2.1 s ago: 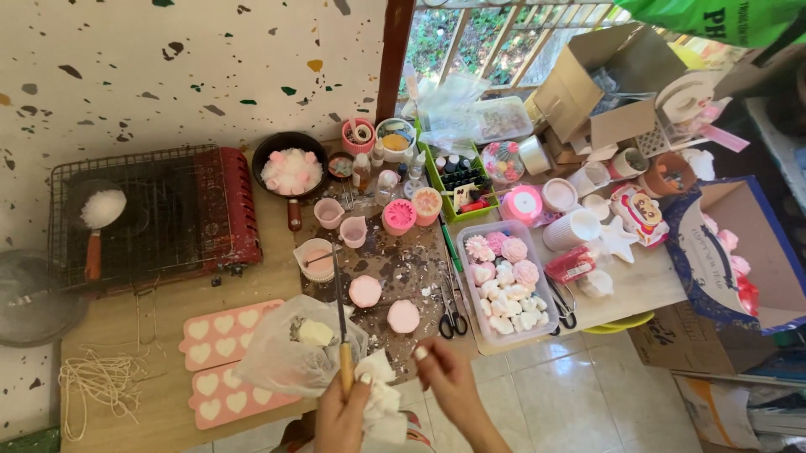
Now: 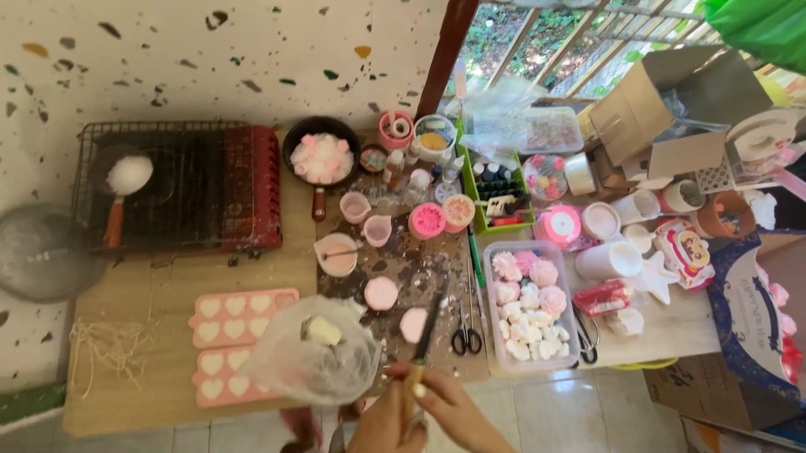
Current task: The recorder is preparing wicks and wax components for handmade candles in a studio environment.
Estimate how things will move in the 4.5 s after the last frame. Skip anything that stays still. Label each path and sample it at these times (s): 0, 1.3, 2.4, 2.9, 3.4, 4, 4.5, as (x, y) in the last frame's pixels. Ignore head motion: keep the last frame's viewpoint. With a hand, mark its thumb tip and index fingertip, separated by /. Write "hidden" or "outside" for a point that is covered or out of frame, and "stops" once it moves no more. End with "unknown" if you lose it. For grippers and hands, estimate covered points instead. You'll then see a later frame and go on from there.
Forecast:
wooden-handled knife: (419, 359) (375, 357) (352, 358) (337, 382) (349, 372) (340, 374) (340, 373)
left hand: outside/(426, 414) (291, 370)/(306, 311) (318, 360)/(326, 318) (320, 347)/(332, 310) (324, 344)/(333, 310) stops
right hand: (419, 395)/(403, 373) (360, 380)/(363, 364) (347, 378)/(355, 373) (329, 404)/(338, 394) (345, 392)/(353, 389) (335, 386)/(342, 391) (334, 387)/(340, 391)

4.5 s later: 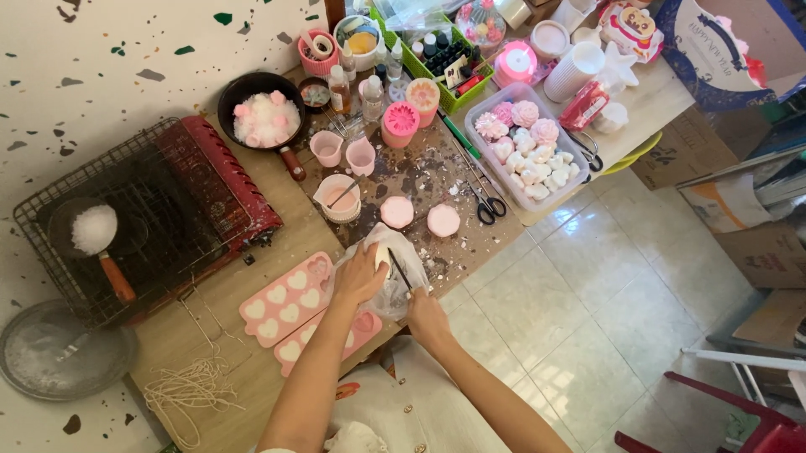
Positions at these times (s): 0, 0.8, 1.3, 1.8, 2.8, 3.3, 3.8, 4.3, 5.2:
wooden-handled knife: (409, 284) (405, 283) (410, 287) (403, 286) (405, 286) (398, 287) (417, 286) (433, 277) (416, 274)
right hand: (411, 296)/(417, 298) (405, 290)/(411, 293) (414, 298)/(423, 301) (406, 297)/(411, 298) (408, 298)/(417, 298) (401, 298)/(409, 300) (428, 306)/(432, 297) (444, 292)/(442, 288) (426, 298)/(425, 272)

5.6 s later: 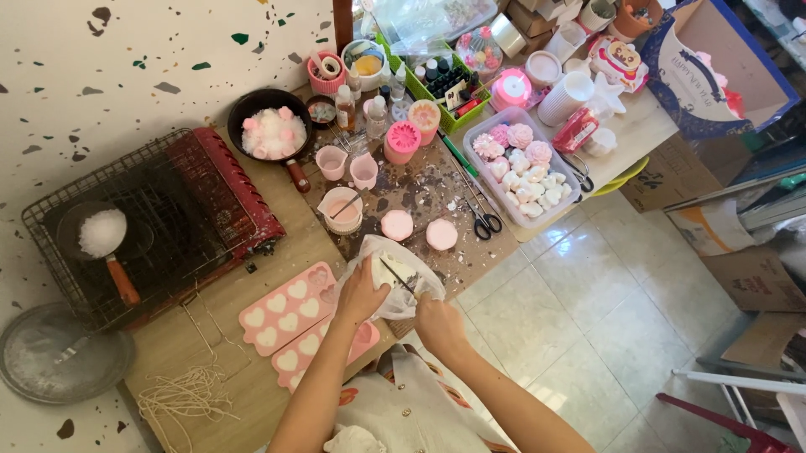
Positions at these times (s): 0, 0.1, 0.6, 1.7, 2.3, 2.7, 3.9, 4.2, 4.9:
right hand: (420, 308)/(427, 307) (419, 307)/(428, 307) (412, 324)/(417, 312) (405, 310)/(411, 312) (427, 310)/(431, 312) (426, 309)/(433, 309) (411, 293)/(423, 297) (406, 299)/(419, 301) (421, 301)/(433, 317)

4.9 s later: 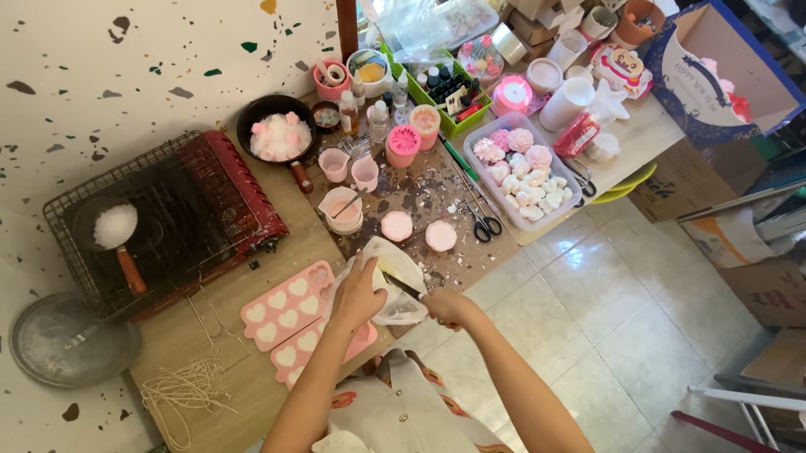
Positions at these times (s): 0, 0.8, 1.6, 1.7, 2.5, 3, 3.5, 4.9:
wooden-handled knife: (418, 296) (428, 297) (493, 236) (490, 233) (484, 219) stops
clear plastic bag of white wax: (385, 282) (398, 290) (414, 274) (417, 272) (414, 263) (418, 256) (451, 243) (175, 62)
crumpled white tissue: hidden hidden hidden hidden (451, 281) (448, 169) stops
left hand: (379, 291)/(374, 256) (399, 300)/(399, 275) (392, 262)/(384, 243) (383, 255)/(370, 242) (463, 262)/(452, 251) (412, 277)/(359, 248) (432, 238)/(423, 244) outside
right hand: (423, 301)/(435, 317) (440, 312)/(442, 296) (502, 246)/(507, 234) (504, 248)/(511, 230) (472, 288)/(462, 284) (489, 225)/(493, 212) (476, 321)/(471, 309) (268, 84)/(248, 80)

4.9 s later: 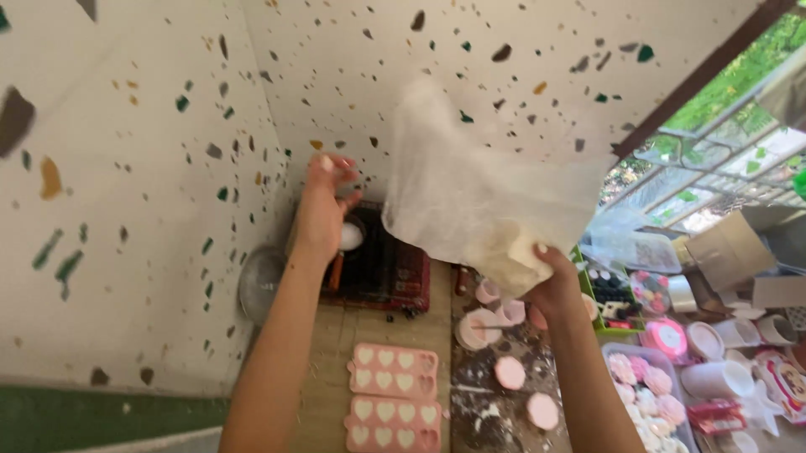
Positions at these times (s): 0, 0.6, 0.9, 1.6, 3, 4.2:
clear plastic bag of white wax: (489, 201) (463, 184) (450, 183) (378, 193) (353, 173) (360, 180)
left hand: (334, 163)/(341, 166) (337, 203)/(340, 184) (329, 205)/(340, 203) (355, 245)/(364, 240) (400, 225)/(415, 222) (370, 213)/(395, 201)
right hand: (541, 248)/(520, 233) (528, 237)/(511, 231) (493, 224)/(499, 201) (394, 197)/(419, 178) (372, 178)/(414, 167) (372, 181)/(397, 171)

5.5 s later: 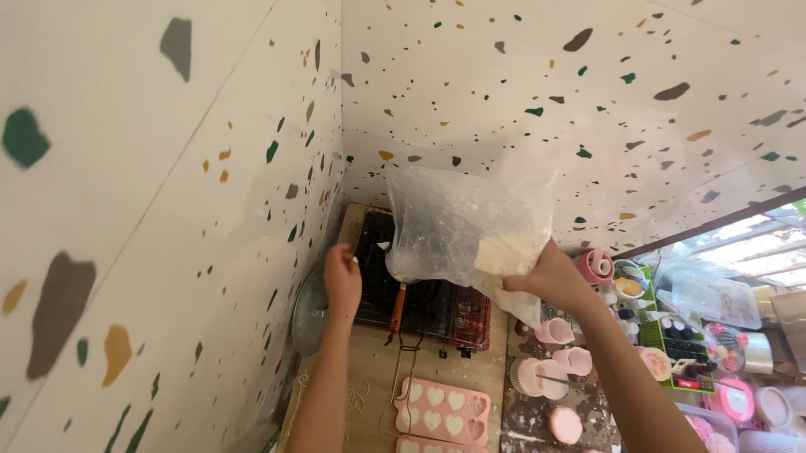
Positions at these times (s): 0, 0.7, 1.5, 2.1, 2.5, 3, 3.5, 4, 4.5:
clear plastic bag of white wax: (471, 232) (477, 235) (471, 226) (450, 229) (445, 227) (449, 229) (449, 230) (455, 233) (459, 237)
left hand: (351, 258)/(346, 251) (375, 255)/(381, 245) (394, 284)/(389, 284) (512, 314)/(518, 321) (515, 311)/(522, 314) (423, 282)/(440, 267) (399, 279)/(426, 262) (390, 230)/(382, 218) (403, 217)/(406, 224)
right hand: (508, 283)/(522, 234) (514, 292)/(522, 244) (503, 275)/(526, 236) (479, 275)/(512, 246) (479, 276)/(508, 245) (484, 276)/(500, 242) (489, 274)/(494, 236) (500, 279)/(504, 240) (504, 288)/(503, 245)

